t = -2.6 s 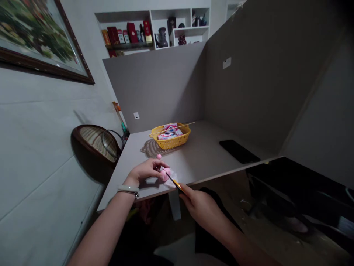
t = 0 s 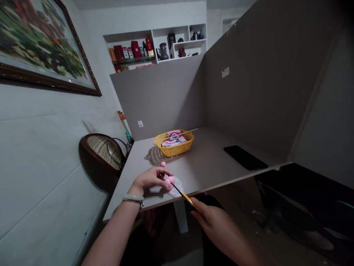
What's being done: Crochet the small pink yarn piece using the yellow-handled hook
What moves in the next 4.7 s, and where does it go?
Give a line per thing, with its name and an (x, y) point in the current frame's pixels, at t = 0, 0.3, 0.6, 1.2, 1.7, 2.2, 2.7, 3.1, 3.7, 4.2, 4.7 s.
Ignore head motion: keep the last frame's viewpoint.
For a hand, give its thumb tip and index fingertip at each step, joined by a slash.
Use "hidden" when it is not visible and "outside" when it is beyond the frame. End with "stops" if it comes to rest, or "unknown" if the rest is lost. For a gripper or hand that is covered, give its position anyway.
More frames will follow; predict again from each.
yellow-handled tool: (185, 197) (178, 188) (184, 194) (185, 193) (185, 192) (183, 194) (183, 194) (184, 196) (177, 187) stops
right hand: (193, 209)/(183, 199) (186, 201)/(179, 194) (193, 209)/(184, 201) (194, 206)/(184, 198) (193, 205)/(184, 197) (190, 206)/(183, 196) (191, 207)/(184, 196) (191, 208)/(183, 197) (186, 200)/(179, 192) stops

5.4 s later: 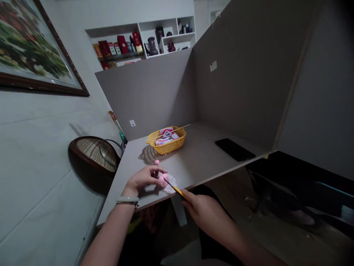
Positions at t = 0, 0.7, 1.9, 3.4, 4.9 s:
left hand: (162, 186)/(167, 174) (162, 186)/(166, 174) (163, 184)/(164, 170) (163, 180)/(161, 181) (164, 179)/(162, 180)

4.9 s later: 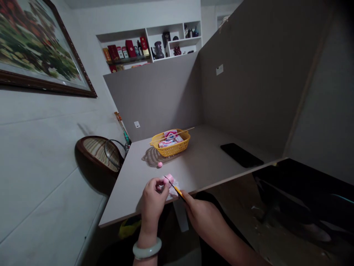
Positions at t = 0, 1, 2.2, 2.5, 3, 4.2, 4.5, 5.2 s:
yellow-handled tool: (177, 189) (178, 192) (176, 188) (176, 189) (176, 187) (181, 196) (175, 190) (178, 192)
right hand: (189, 205)/(180, 193) (188, 206)/(180, 194) (184, 202)/(179, 192) (186, 202)/(179, 192) (186, 200)/(179, 192) (189, 208)/(185, 206) (186, 203)/(182, 203) (189, 205)/(185, 205)

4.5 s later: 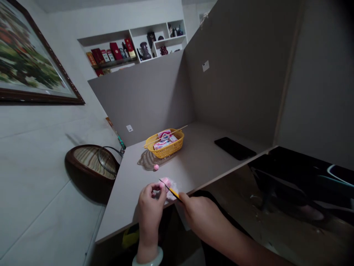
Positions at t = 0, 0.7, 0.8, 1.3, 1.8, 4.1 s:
yellow-handled tool: (173, 192) (176, 194) (172, 192) (173, 192) (183, 174) (181, 178)
right hand: (185, 204)/(182, 205) (188, 206)/(184, 206) (186, 203)/(182, 205) (185, 203)/(182, 204) (195, 177)/(187, 172) (198, 179)/(193, 173)

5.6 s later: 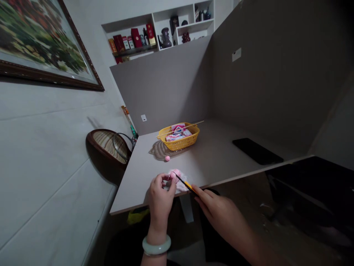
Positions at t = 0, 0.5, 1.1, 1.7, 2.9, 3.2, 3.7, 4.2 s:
yellow-handled tool: (188, 185) (188, 189) (183, 185) (183, 184) (183, 186) (181, 182) (188, 191) (187, 191)
right hand: (200, 199)/(191, 188) (202, 204)/(190, 188) (198, 201)/(188, 186) (196, 201)/(185, 185) (199, 204)/(186, 185) (198, 201)/(185, 183) (202, 210)/(190, 191) (203, 210)/(189, 190)

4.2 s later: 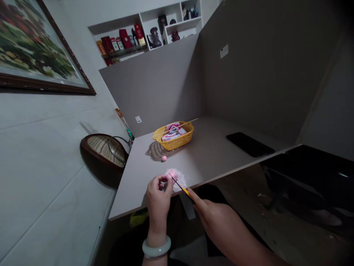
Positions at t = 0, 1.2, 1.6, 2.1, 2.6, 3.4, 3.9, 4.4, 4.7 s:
yellow-handled tool: (184, 190) (183, 190) (181, 187) (183, 190) (178, 185) (184, 192) (182, 188) stops
right hand: (200, 207)/(186, 188) (202, 209)/(185, 188) (200, 208)/(184, 187) (200, 207)/(185, 188) (194, 202)/(181, 184) (204, 211)/(186, 191) (203, 210)/(185, 189) (200, 205)/(184, 187) (200, 206)/(184, 187)

